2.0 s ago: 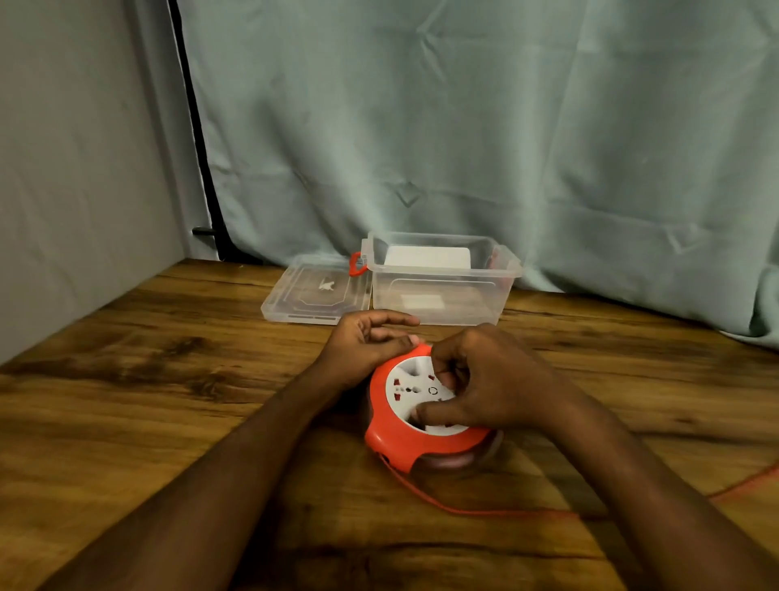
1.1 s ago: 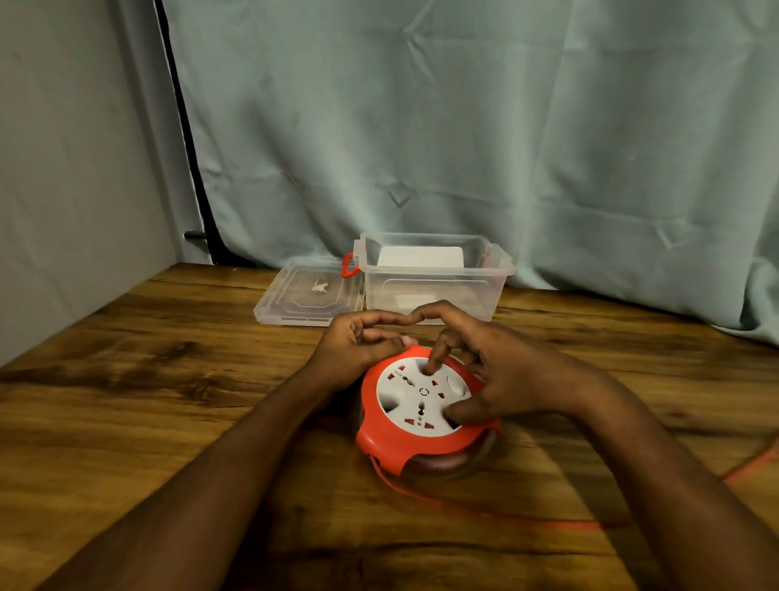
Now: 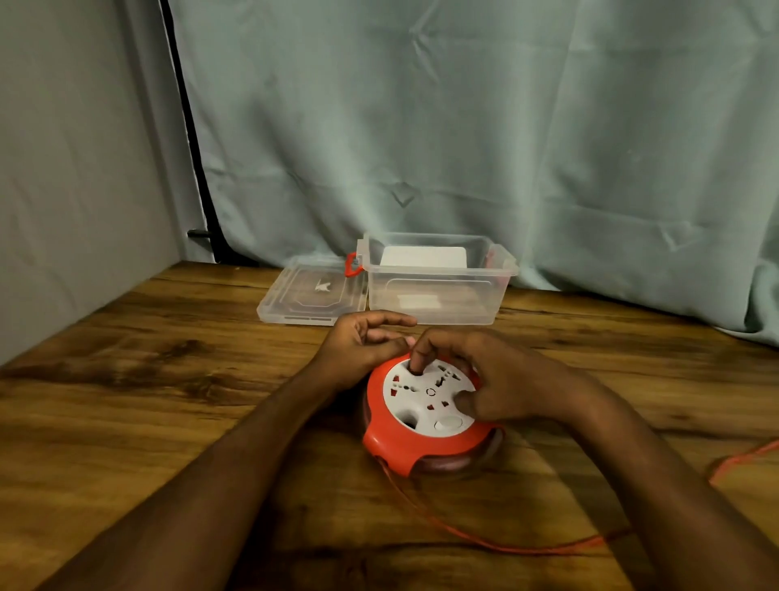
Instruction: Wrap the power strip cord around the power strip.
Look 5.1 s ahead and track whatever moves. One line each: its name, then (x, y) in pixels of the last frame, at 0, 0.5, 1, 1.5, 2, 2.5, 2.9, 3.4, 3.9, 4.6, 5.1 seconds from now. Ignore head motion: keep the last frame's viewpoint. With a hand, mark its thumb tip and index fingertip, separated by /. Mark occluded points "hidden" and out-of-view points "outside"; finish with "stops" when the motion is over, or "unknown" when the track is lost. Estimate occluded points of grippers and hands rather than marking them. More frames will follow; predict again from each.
round red and white power strip reel: (431, 407) (427, 406) (429, 406) (432, 407) (428, 411) (423, 412) (423, 407) (436, 397) (434, 394) (432, 392) (428, 391)
left hand: (409, 342)/(415, 321) (410, 342)/(413, 320) (411, 342)/(415, 322) (405, 344)/(413, 320) (412, 347)/(416, 320) (412, 345)/(415, 317) (410, 341)/(410, 321) (402, 334)/(410, 331) (399, 330)/(406, 326) (393, 328)/(400, 324) (388, 326)/(395, 315)
right hand: (458, 404)/(410, 365) (432, 426)/(420, 337) (404, 410)/(440, 386) (456, 398)/(395, 339) (456, 414)/(420, 334) (438, 424)/(421, 326) (426, 429)/(425, 339) (408, 401)/(451, 366) (396, 371)/(422, 367) (440, 412)/(437, 340) (395, 380)/(453, 378)

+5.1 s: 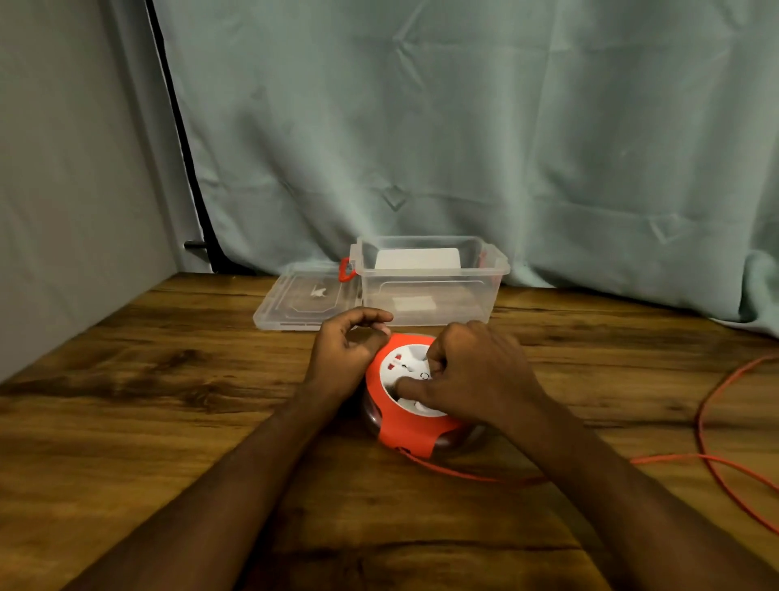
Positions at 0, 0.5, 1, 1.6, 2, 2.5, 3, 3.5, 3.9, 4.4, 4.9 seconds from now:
right hand: (388, 381)/(446, 377) (440, 388)/(413, 348) (419, 410)/(435, 342) (404, 366)/(425, 366) (445, 399)/(413, 325) (427, 411)/(439, 341) (395, 384)/(452, 385) (450, 398)/(416, 335) (427, 412)/(455, 366) (390, 386)/(447, 386) (425, 390)/(393, 354)

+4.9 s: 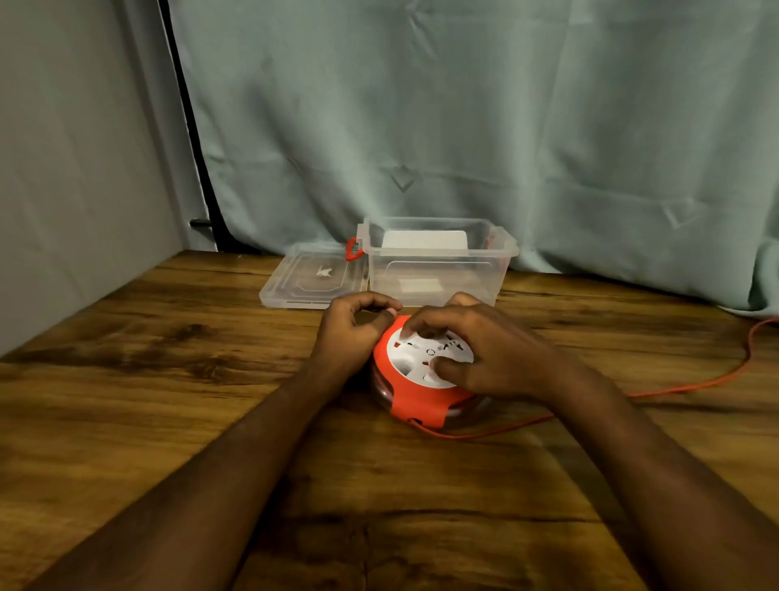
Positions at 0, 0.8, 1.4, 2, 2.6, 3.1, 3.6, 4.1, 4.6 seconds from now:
left hand: (389, 311)/(399, 306) (399, 314)/(407, 308) (379, 309)/(383, 289) (390, 310)/(400, 300) (394, 311)/(401, 306) (399, 312)/(406, 305) (404, 313)/(406, 311) stops
right hand: (432, 366)/(401, 331) (453, 389)/(421, 314) (432, 358)/(434, 337) (414, 364)/(459, 363) (457, 371)/(432, 311) (452, 385)/(434, 321) (421, 386)/(452, 344) (408, 357)/(454, 367) (457, 381)/(443, 327)

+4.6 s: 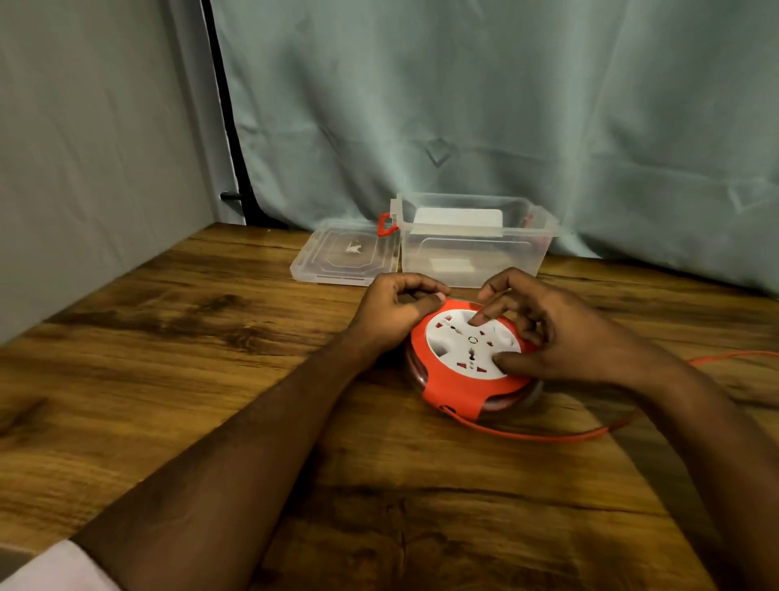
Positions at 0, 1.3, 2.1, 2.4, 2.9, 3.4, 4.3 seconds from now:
right hand: (496, 363)/(484, 305) (496, 363)/(465, 297) (487, 376)/(500, 316) (459, 363)/(509, 342) (446, 343)/(491, 352) (495, 363)/(464, 288) (462, 366)/(521, 348)

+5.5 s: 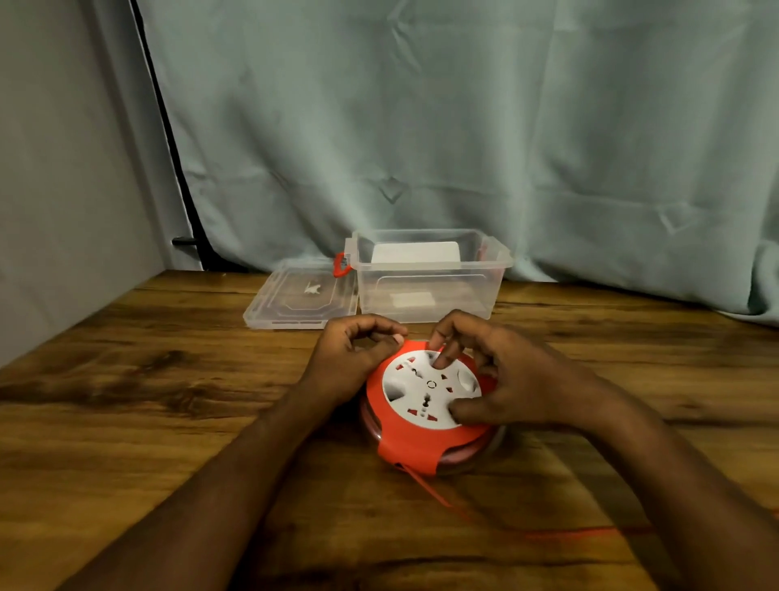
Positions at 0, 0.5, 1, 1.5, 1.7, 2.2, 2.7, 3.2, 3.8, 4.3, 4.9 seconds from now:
right hand: (449, 417)/(430, 350) (430, 418)/(467, 385) (387, 391)/(455, 395) (455, 402)/(416, 350) (454, 417)/(427, 346) (421, 420)/(456, 369) (393, 383)/(445, 400) (452, 409)/(425, 340) (412, 409)/(465, 389) (391, 377)/(441, 383) (447, 415)/(435, 348)

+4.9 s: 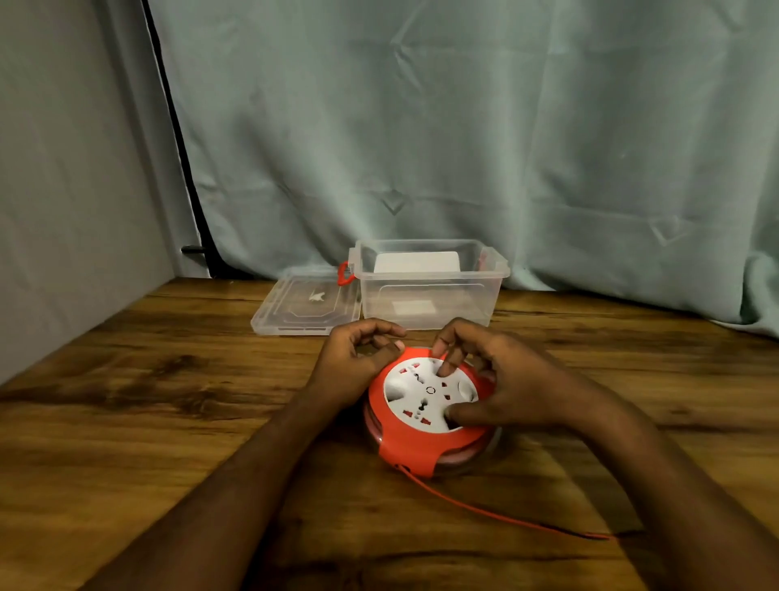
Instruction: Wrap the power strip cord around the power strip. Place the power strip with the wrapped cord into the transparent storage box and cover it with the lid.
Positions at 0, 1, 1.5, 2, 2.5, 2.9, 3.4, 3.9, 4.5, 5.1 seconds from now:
round red and white power strip reel: (431, 406) (434, 404) (432, 406) (432, 401) (434, 403) (430, 414) (423, 416) (455, 481) (459, 488) (459, 488)
transparent storage box: (428, 285) (428, 285) (428, 285) (428, 285) (428, 285) (428, 285) (428, 285) (428, 285) (428, 285) (428, 307)
left hand: (397, 343)/(404, 333) (397, 346)/(402, 337) (396, 345)/(401, 337) (395, 344)/(402, 341) (398, 344)/(403, 337) (406, 351)/(425, 348) (400, 352)/(408, 342) (443, 400)/(459, 387) (397, 322)/(374, 271) (386, 317)/(356, 285)
right hand: (446, 419)/(434, 354) (428, 385)/(437, 373) (445, 423)/(439, 356) (401, 398)/(457, 394) (455, 415)/(438, 359) (449, 425)/(430, 359) (408, 434)/(441, 378) (451, 343)/(469, 359) (465, 314)/(512, 278) (490, 317)/(507, 303)

